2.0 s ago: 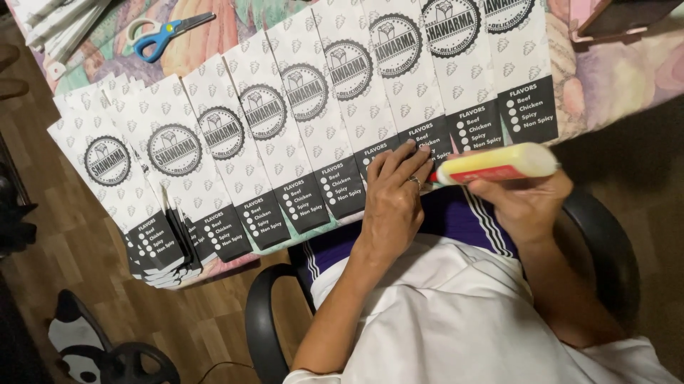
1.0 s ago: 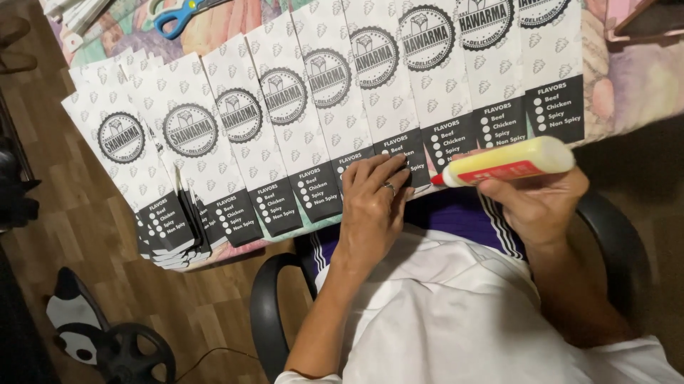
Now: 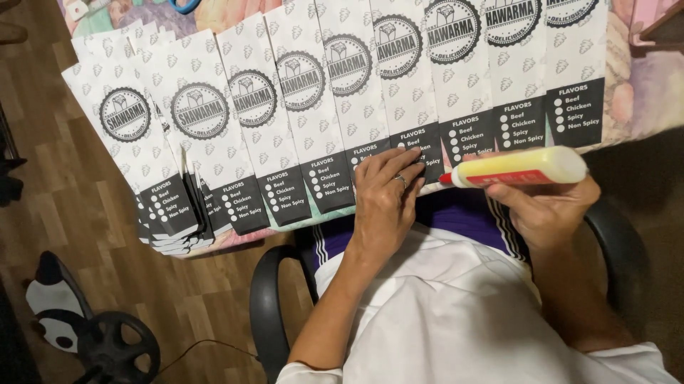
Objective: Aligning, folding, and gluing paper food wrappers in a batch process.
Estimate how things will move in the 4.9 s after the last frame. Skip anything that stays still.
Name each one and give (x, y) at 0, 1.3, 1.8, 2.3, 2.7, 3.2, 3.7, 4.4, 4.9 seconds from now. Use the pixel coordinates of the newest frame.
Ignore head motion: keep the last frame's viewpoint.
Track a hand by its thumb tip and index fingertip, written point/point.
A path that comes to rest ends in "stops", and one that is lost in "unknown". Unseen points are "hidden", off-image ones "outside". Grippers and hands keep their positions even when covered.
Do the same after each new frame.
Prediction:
white glue bottle with red nozzle: (515, 169) (537, 161) (459, 176) (411, 186) (462, 175) (424, 185) (416, 184) (412, 178) (353, 196)
left hand: (423, 176)/(422, 164) (400, 191)/(422, 166) (378, 192)/(374, 182) (377, 211)/(373, 182) (376, 195)/(373, 182) (351, 206)/(371, 181) (350, 194)/(375, 185) (332, 203)/(323, 190) (333, 221)/(325, 194)
right hand: (483, 183)/(499, 164) (512, 173)/(538, 156) (431, 195)/(438, 177) (387, 211)/(400, 181) (435, 195)/(448, 171) (406, 204)/(424, 177) (400, 205)/(418, 177) (395, 198)/(412, 169) (334, 220)/(341, 195)

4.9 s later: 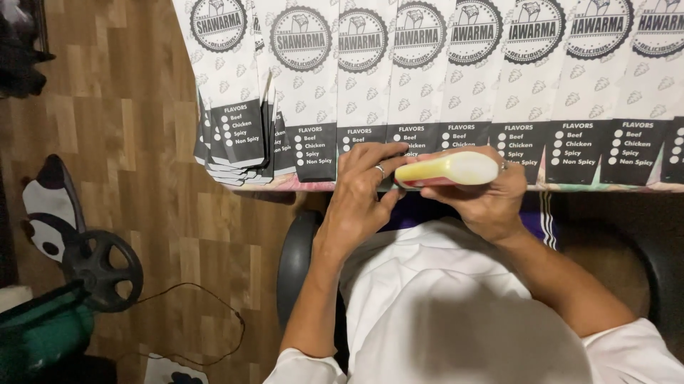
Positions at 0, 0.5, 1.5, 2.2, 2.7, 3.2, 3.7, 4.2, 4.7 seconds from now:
white glue bottle with red nozzle: (447, 171) (498, 170) (446, 170) (479, 153) (391, 164) (443, 157) (402, 161) (389, 165) (448, 149)
left hand: (403, 193)/(409, 162) (409, 173)/(408, 160) (381, 173)/(410, 160) (359, 166)/(354, 160) (355, 194)/(354, 161) (356, 179)/(352, 163) (337, 177)/(351, 161) (333, 178)/(354, 163) (308, 170)/(316, 161)
right hand: (416, 190)/(434, 165) (469, 188)/(495, 166) (419, 190)/(435, 164) (456, 173)/(477, 151) (382, 186)/(392, 164) (419, 179)/(444, 158) (386, 185)/(406, 160) (380, 184)/(395, 161) (426, 174)/(445, 146)

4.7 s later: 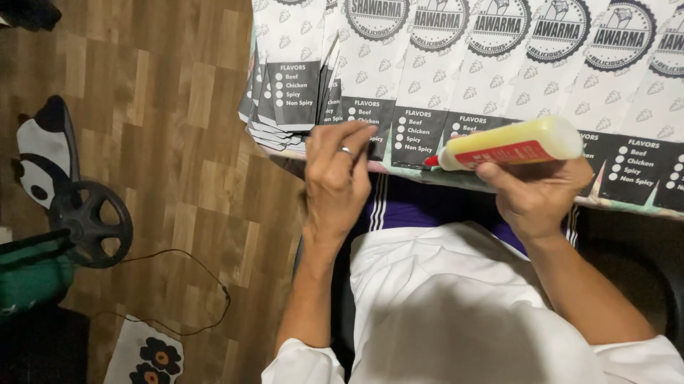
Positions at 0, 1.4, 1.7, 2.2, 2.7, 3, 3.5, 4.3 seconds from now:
white glue bottle with red nozzle: (509, 146) (407, 134) (416, 137) (432, 129) (397, 137) (435, 137) (403, 132) outside
left hand: (365, 144)/(377, 135) (354, 172)/(354, 139) (349, 166)/(352, 136) (354, 158)/(351, 136) (340, 153)/(350, 136) (337, 153)/(351, 136) (330, 154)/(351, 138) (336, 157)/(353, 146)
right hand: (481, 168)/(505, 143) (393, 158)/(407, 133) (399, 161)/(420, 129) (410, 149)/(434, 125) (383, 161)/(406, 134) (412, 155)/(437, 136) (386, 151)/(403, 130) outside

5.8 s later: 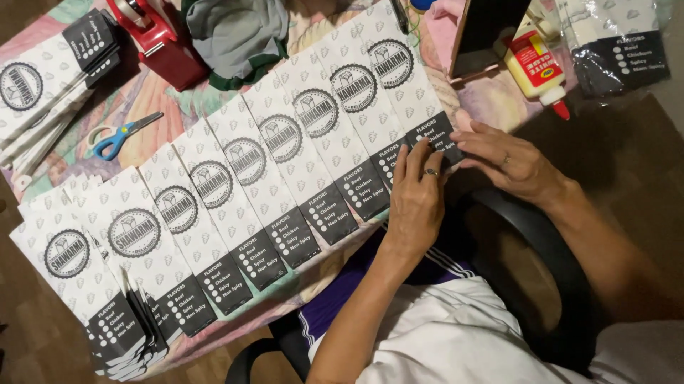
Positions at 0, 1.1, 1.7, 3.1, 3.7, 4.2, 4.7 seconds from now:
left hand: (441, 171)/(438, 153) (432, 171)/(435, 169) (434, 166)/(433, 168) (442, 165)/(430, 167) (449, 162)/(433, 163) (419, 167)/(425, 158) (385, 190)/(385, 180)
right hand: (462, 165)/(460, 143) (466, 159)/(461, 155) (459, 149)/(460, 151) (457, 132)/(455, 131) (444, 135)/(451, 129) (446, 140)/(455, 128) (420, 183)/(413, 172)

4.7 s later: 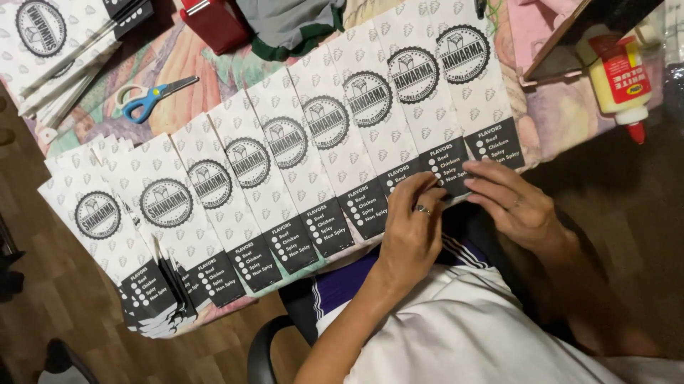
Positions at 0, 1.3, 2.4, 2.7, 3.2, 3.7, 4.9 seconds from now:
left hand: (440, 199)/(442, 189) (448, 200)/(446, 195) (444, 192)/(438, 198) (462, 186)/(444, 187) (442, 195)/(438, 194) (452, 191)/(443, 192) (412, 231)/(409, 225)
right hand: (473, 192)/(470, 180) (487, 190)/(474, 185) (468, 172)/(472, 169) (470, 171)/(472, 170) (458, 174)/(470, 168) (470, 169)/(471, 171) (436, 215)/(431, 214)

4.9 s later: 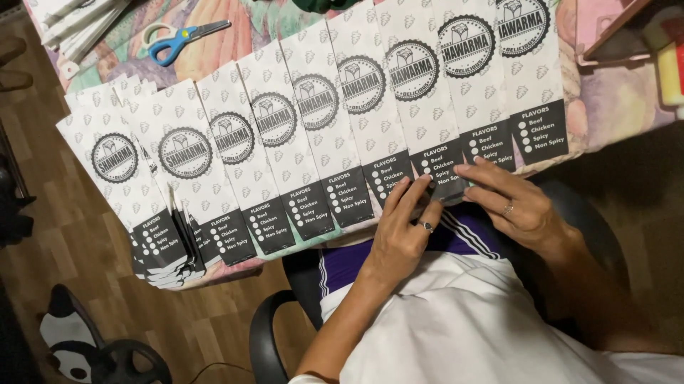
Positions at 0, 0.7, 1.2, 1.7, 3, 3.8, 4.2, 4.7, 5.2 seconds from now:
left hand: (439, 207)/(436, 201) (436, 192)/(430, 203) (433, 193)/(426, 201) (442, 189)/(428, 190) (434, 190)/(433, 191) (389, 220)/(383, 207) (393, 215)/(389, 207) (393, 215)/(386, 211) (393, 213)/(389, 217)
right hand: (465, 194)/(460, 192) (459, 180)/(469, 188) (454, 173)/(460, 166) (459, 173)/(462, 168) (450, 176)/(458, 167) (441, 189)/(439, 169) (411, 208)/(410, 201) (415, 203)/(414, 203) (413, 201)/(418, 204)

